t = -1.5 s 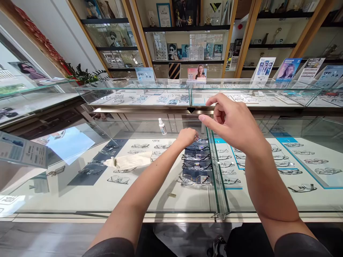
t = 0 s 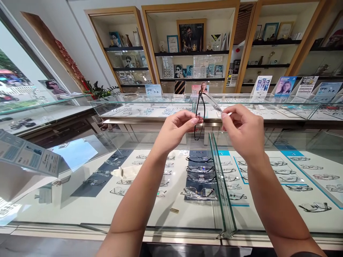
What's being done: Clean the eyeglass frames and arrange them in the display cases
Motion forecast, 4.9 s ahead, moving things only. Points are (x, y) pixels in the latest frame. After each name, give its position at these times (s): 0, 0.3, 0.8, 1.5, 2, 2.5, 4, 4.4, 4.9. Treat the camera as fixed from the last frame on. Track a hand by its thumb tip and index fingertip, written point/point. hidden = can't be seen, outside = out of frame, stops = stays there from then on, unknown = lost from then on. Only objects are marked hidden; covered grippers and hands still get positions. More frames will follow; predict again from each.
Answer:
black-framed eyeglasses: (200, 116) (201, 118) (202, 119) (188, 113) (188, 114) (201, 117) (193, 126) (190, 130) (184, 140)
left hand: (200, 120)/(197, 123) (202, 122)/(197, 125) (205, 122)/(200, 125) (190, 111)/(185, 114) (191, 111)/(186, 114) (204, 121)/(200, 123) (195, 128)/(194, 120) (195, 135)/(192, 132) (187, 146)/(185, 143)
right hand: (223, 116)/(221, 119) (232, 109)/(231, 104) (214, 115)/(212, 107) (218, 118)/(215, 115) (216, 119)/(214, 115) (196, 129)/(194, 124) (194, 136)/(189, 133) (191, 141)/(187, 138) (185, 152)/(181, 149)

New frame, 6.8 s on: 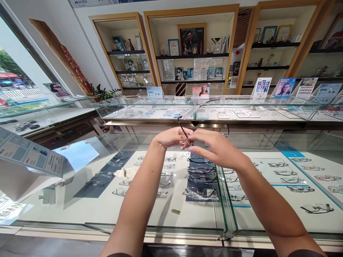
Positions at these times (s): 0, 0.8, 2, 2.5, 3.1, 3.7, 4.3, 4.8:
black-framed eyeglasses: (189, 136) (190, 131) (205, 122) (215, 140) (207, 148) (202, 153) (210, 145) (213, 146)
small white spray bottle: hidden hidden (171, 142) (169, 139) (183, 149) (190, 151) (193, 153) (160, 141)
left hand: (190, 142)/(190, 141) (192, 140)/(189, 137) (173, 114)/(171, 123) (173, 135)/(171, 135) (177, 134)/(186, 154) (194, 142)/(193, 154) (200, 148)/(195, 157) (164, 143)/(163, 142)
right hand: (189, 149)/(185, 148) (190, 145)/(187, 143) (203, 135)/(196, 130) (213, 143)/(208, 143) (206, 150)/(202, 156) (201, 154)/(198, 161) (210, 146)/(203, 150) (212, 145)/(206, 148)

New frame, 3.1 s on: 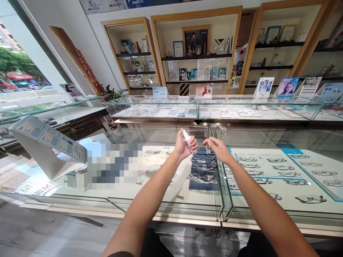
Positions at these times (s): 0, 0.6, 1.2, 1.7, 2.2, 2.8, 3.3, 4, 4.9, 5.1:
small white spray bottle: (186, 139) (193, 142) (195, 144) (166, 135) (163, 138) stops
cream cleaning cloth: (151, 162) (151, 162) (151, 162) (151, 162) (151, 162) (138, 173) (132, 164) (199, 140) (198, 136) (200, 136)
left hand: (182, 126)/(189, 143) (196, 133)/(195, 144) (202, 139)/(197, 147) (170, 137)/(169, 136) (168, 139)/(163, 137) (144, 158)/(136, 160) (130, 150)/(127, 151) (195, 132)/(192, 129) (200, 137)/(197, 136) (201, 139)/(198, 137)
right hand: (207, 140)/(203, 146) (202, 142)/(199, 149) (210, 136)/(204, 141) (212, 135)/(206, 139) (211, 136)/(206, 139) (212, 136)/(207, 139) (210, 137)/(205, 141) (208, 137)/(203, 143) (201, 145)/(197, 152) (200, 146)/(197, 153)

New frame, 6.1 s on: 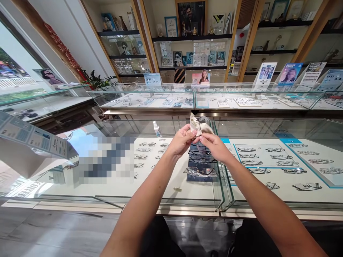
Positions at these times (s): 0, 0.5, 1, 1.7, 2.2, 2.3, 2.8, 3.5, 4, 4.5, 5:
black-framed eyeglasses: (201, 136) (199, 134) (196, 138) (196, 139) (206, 130) (211, 126) (210, 124) (210, 129) (210, 128) (217, 124) (212, 127)
cream cleaning cloth: (198, 126) (198, 128) (195, 130) (191, 130) (193, 127) (194, 128) (205, 136) (204, 139) (202, 139) (175, 133) (160, 154)
left hand: (199, 131)/(196, 129) (199, 129)/(199, 134) (194, 125)/(193, 134) (193, 124)/(194, 134) (190, 122)/(194, 125) (191, 122)/(195, 125) (206, 133)/(208, 140) (203, 131)/(209, 133) (202, 130)/(207, 131) (168, 115)/(176, 119) (184, 127)/(176, 118)
right hand: (199, 136)/(193, 144) (199, 136)/(194, 145) (194, 141)/(189, 150) (195, 140)/(194, 151) (207, 129)/(202, 138) (211, 126)/(205, 135) (211, 126)/(203, 131) (206, 129)/(199, 131) (205, 132)/(201, 134) (222, 121)/(220, 123) (215, 127)/(214, 133)

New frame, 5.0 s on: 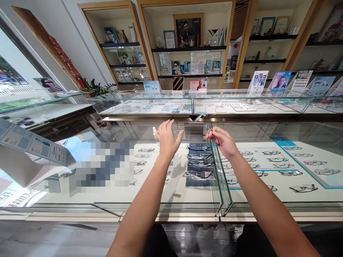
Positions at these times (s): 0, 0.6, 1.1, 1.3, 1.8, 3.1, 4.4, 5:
black-framed eyeglasses: (209, 131) (198, 139) (195, 96) (195, 89) (198, 92) stops
left hand: (183, 132)/(175, 124) (202, 143)/(193, 129) (193, 106)/(171, 92) (192, 92)/(166, 77) (196, 99)/(176, 85) (190, 98)/(176, 87) stops
right hand: (212, 132)/(211, 137) (204, 139)/(205, 146) (208, 116)/(218, 91) (205, 103)/(221, 75) (210, 101)/(221, 86) (213, 100)/(221, 88) (216, 100)/(221, 86) (216, 100)/(221, 86)

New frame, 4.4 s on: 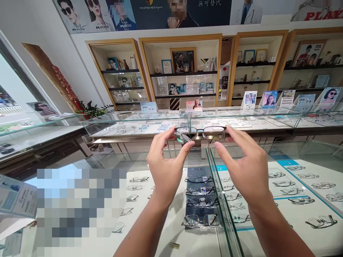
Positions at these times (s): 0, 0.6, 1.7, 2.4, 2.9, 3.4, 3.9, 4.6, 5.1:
black-framed eyeglasses: (200, 132) (200, 133) (201, 130) (198, 130) (194, 133) (200, 136) (202, 139) (201, 141) (201, 136)
left hand: (192, 140)/(176, 127) (192, 140)/(176, 127) (190, 137)/(177, 125) (191, 141)/(172, 126) (190, 140)/(169, 124) (196, 142)/(181, 126) (199, 146)/(187, 126) (203, 153)/(195, 128) (198, 141)/(195, 139)
right hand: (219, 143)/(222, 126) (219, 142)/(222, 126) (219, 144)/(223, 125) (218, 139)/(221, 123) (223, 137)/(222, 127) (227, 136)/(219, 138) (219, 135)/(216, 136) (207, 146)/(208, 152) (206, 140)/(205, 144)

